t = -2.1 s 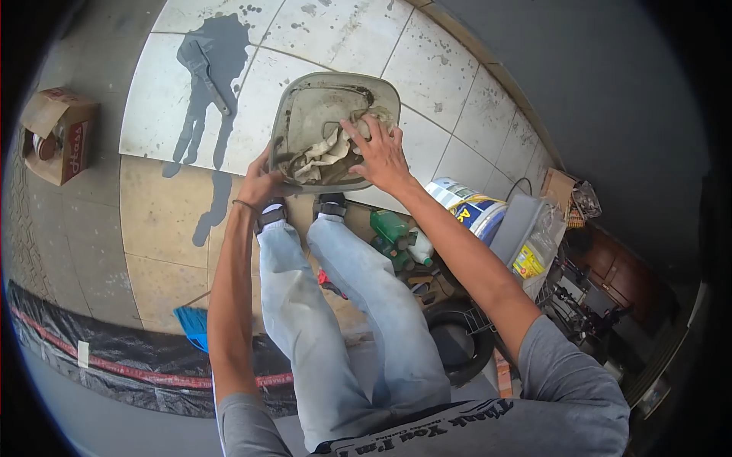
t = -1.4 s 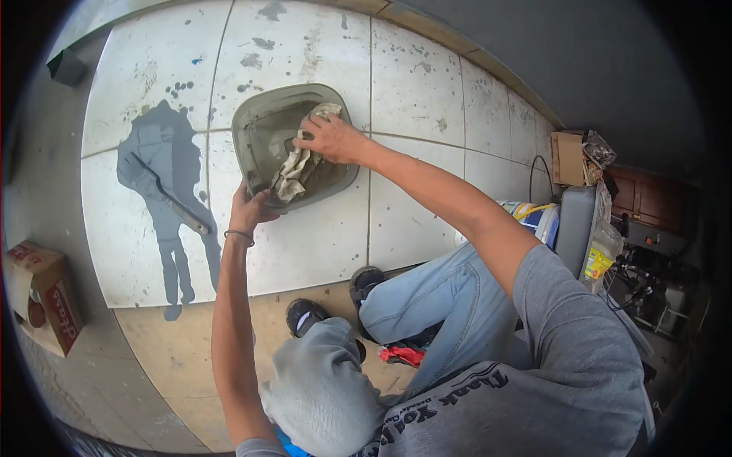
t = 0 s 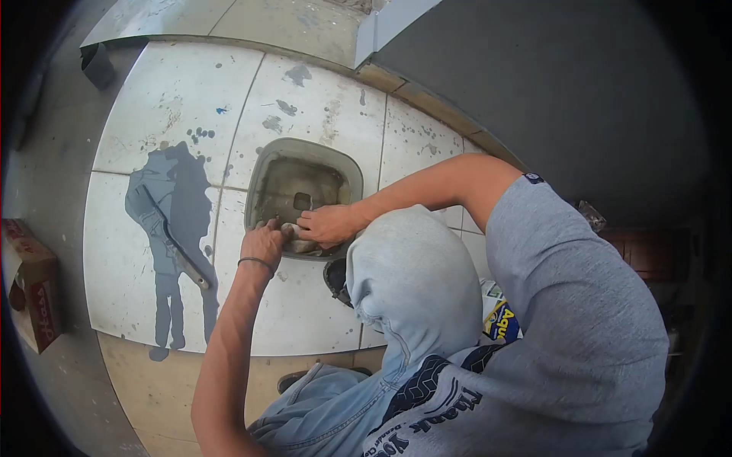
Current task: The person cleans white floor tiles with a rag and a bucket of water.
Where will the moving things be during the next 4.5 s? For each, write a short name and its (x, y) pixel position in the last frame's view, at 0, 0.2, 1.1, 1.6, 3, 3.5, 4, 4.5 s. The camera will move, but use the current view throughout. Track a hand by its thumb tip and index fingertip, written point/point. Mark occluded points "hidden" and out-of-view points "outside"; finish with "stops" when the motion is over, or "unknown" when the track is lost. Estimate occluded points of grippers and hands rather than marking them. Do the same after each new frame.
dirty beige rag: (296, 238) (297, 231) (277, 201) (288, 193) (287, 211) (285, 207) (273, 205) (280, 202)
left hand: (278, 238)/(291, 229) (280, 223)/(280, 219) (252, 199)/(258, 207) (274, 184)/(266, 193) (280, 205)/(259, 193) (282, 188)/(260, 189) (190, 261)/(183, 277) (185, 255)/(177, 272)
right hand: (321, 244)/(304, 232) (317, 244)/(308, 231) (300, 216)/(290, 196) (299, 219)/(290, 196) (307, 219)/(298, 209) (305, 222)/(289, 200) (307, 217)/(296, 201) (303, 215)/(301, 197)

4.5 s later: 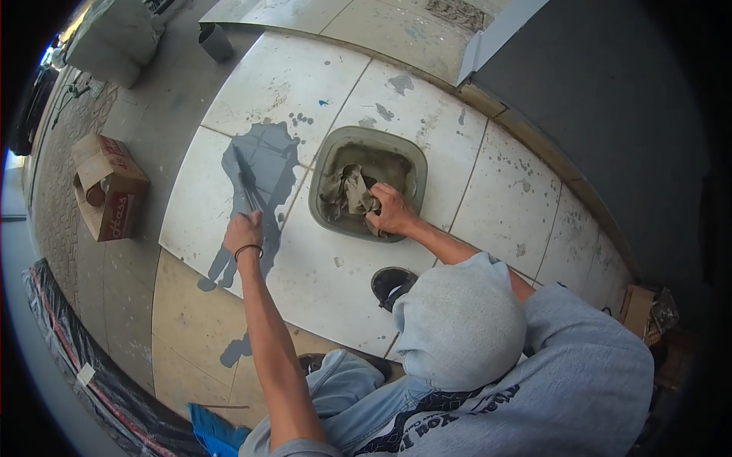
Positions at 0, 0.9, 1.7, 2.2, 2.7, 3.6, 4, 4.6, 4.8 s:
paint-covered brush: (247, 186) (216, 151) (254, 158) (258, 153) (273, 141) (174, 218) (107, 216) (99, 219) (89, 217)
left hand: (257, 212)/(246, 224) (219, 171)/(236, 175) (251, 165)/(267, 167) (254, 161)/(270, 162) (272, 152)/(288, 152) (187, 226)/(196, 219) (114, 224)/(123, 216) (94, 226)/(102, 216) (94, 233)/(102, 219)
right hand: (371, 212)/(373, 195) (367, 226)/(364, 209) (348, 224)/(344, 209) (372, 218)/(372, 202) (374, 210)/(384, 191) (378, 221)/(381, 202) stops

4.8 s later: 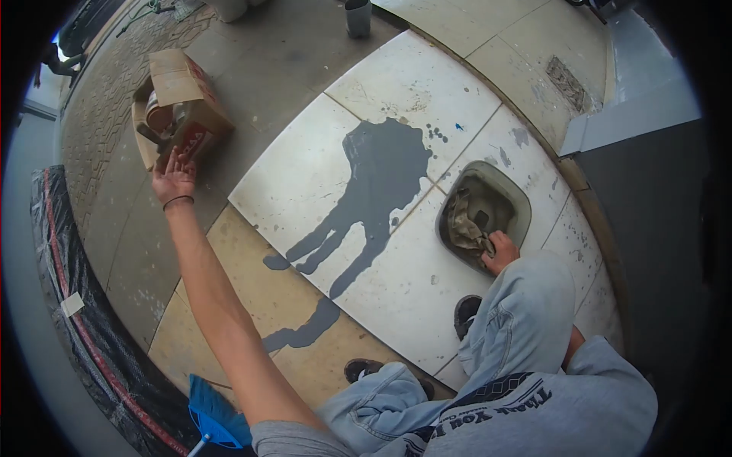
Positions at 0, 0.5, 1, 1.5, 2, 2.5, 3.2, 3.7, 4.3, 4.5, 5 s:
dirty beige rag: (467, 226) (494, 228) (555, 219) (520, 229) (523, 228) (521, 217) (505, 221) (530, 205) (527, 222) (506, 237) (345, 138)
left hand: (158, 160)/(174, 147) (450, 218)/(433, 207) (536, 201)/(537, 209) (527, 205)/(523, 208) (525, 211)/(524, 217) (536, 207)/(529, 212) (483, 207)/(485, 213) (522, 195)/(513, 198) (489, 236)/(478, 230) (421, 254)/(418, 248) (271, 176)/(256, 158)
right hand: (485, 253)/(490, 237) (519, 213)/(506, 207) (585, 196)/(568, 206) (532, 206)/(512, 210) (534, 199)/(513, 205) (521, 204)/(508, 202) (506, 217)/(509, 217) (533, 199)/(535, 194) (552, 215)/(556, 202) (541, 235)/(536, 212) (438, 86)/(439, 73)

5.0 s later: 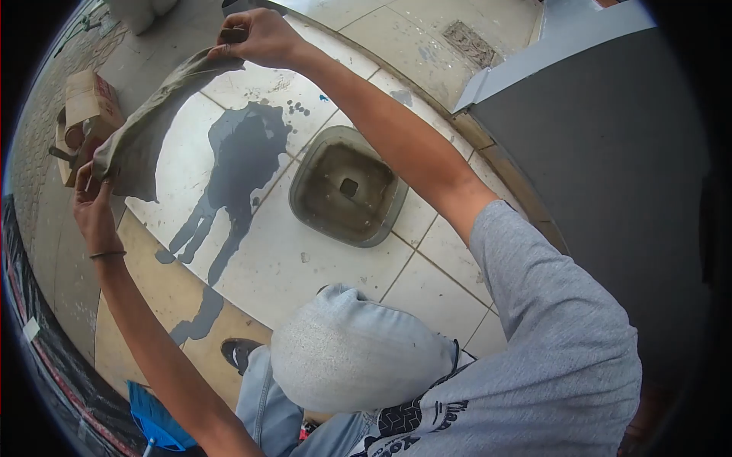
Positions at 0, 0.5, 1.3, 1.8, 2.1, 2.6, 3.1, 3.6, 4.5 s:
dirty beige rag: (146, 128) (239, 149) (198, 164) (207, 182) (225, 198) (228, 200) (230, 210) (226, 216) (230, 227)
left hand: (108, 171)/(99, 160) (210, 207)/(204, 191) (224, 179)/(185, 186) (183, 212)/(187, 198) (206, 244)/(207, 236) (311, 216)/(305, 215) (315, 218)/(305, 217) (253, 252)/(249, 251) (199, 253)/(214, 251)
right hand: (214, 58)/(226, 45) (270, 148)/(274, 131) (178, 179)/(168, 156) (192, 185)/(186, 186) (211, 211)/(207, 215) (223, 243)/(203, 221) (233, 246)/(209, 231) (229, 234)/(216, 220) (214, 263)/(203, 237)

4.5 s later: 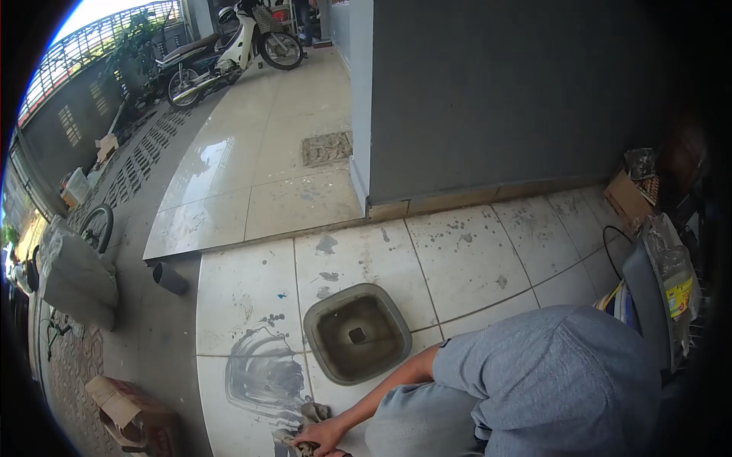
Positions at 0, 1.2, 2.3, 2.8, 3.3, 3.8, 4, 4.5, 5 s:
dirty beige rag: (305, 427) (248, 380) (303, 358) (329, 357) (349, 355) (350, 337) (352, 338) (359, 345) (354, 339)
left hand: outside/(311, 449) outside (268, 427)/(265, 417) unknown
right hand: (316, 456)/(293, 446) (247, 404)/(231, 394) (302, 334)/(291, 338) unknown

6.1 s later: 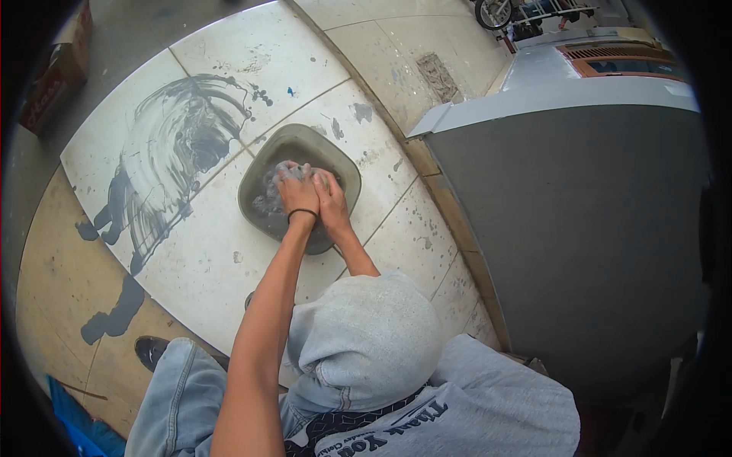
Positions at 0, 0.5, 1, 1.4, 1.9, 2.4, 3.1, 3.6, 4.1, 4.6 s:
dirty beige rag: (295, 177) (304, 188) (295, 187) (285, 194) (281, 190) (327, 174) (324, 190) (321, 188) (313, 190) (321, 173)
left hand: (300, 163)/(291, 166) (303, 177)/(297, 186) (281, 184)/(272, 168) (276, 191)/(268, 182) (275, 188)/(268, 184) (293, 186)/(281, 183) (302, 193)/(292, 156) (310, 179)/(310, 177) (310, 177)/(306, 197) (332, 162)/(319, 166)
right hand: (317, 176)/(313, 171) (306, 177)/(312, 181) (289, 202)/(294, 179) (286, 216)/(288, 183) (292, 215)/(284, 193) (354, 156)/(336, 157) (345, 161)/(325, 161) (335, 162)/(321, 165) (315, 171)/(308, 169) (337, 163)/(307, 166)

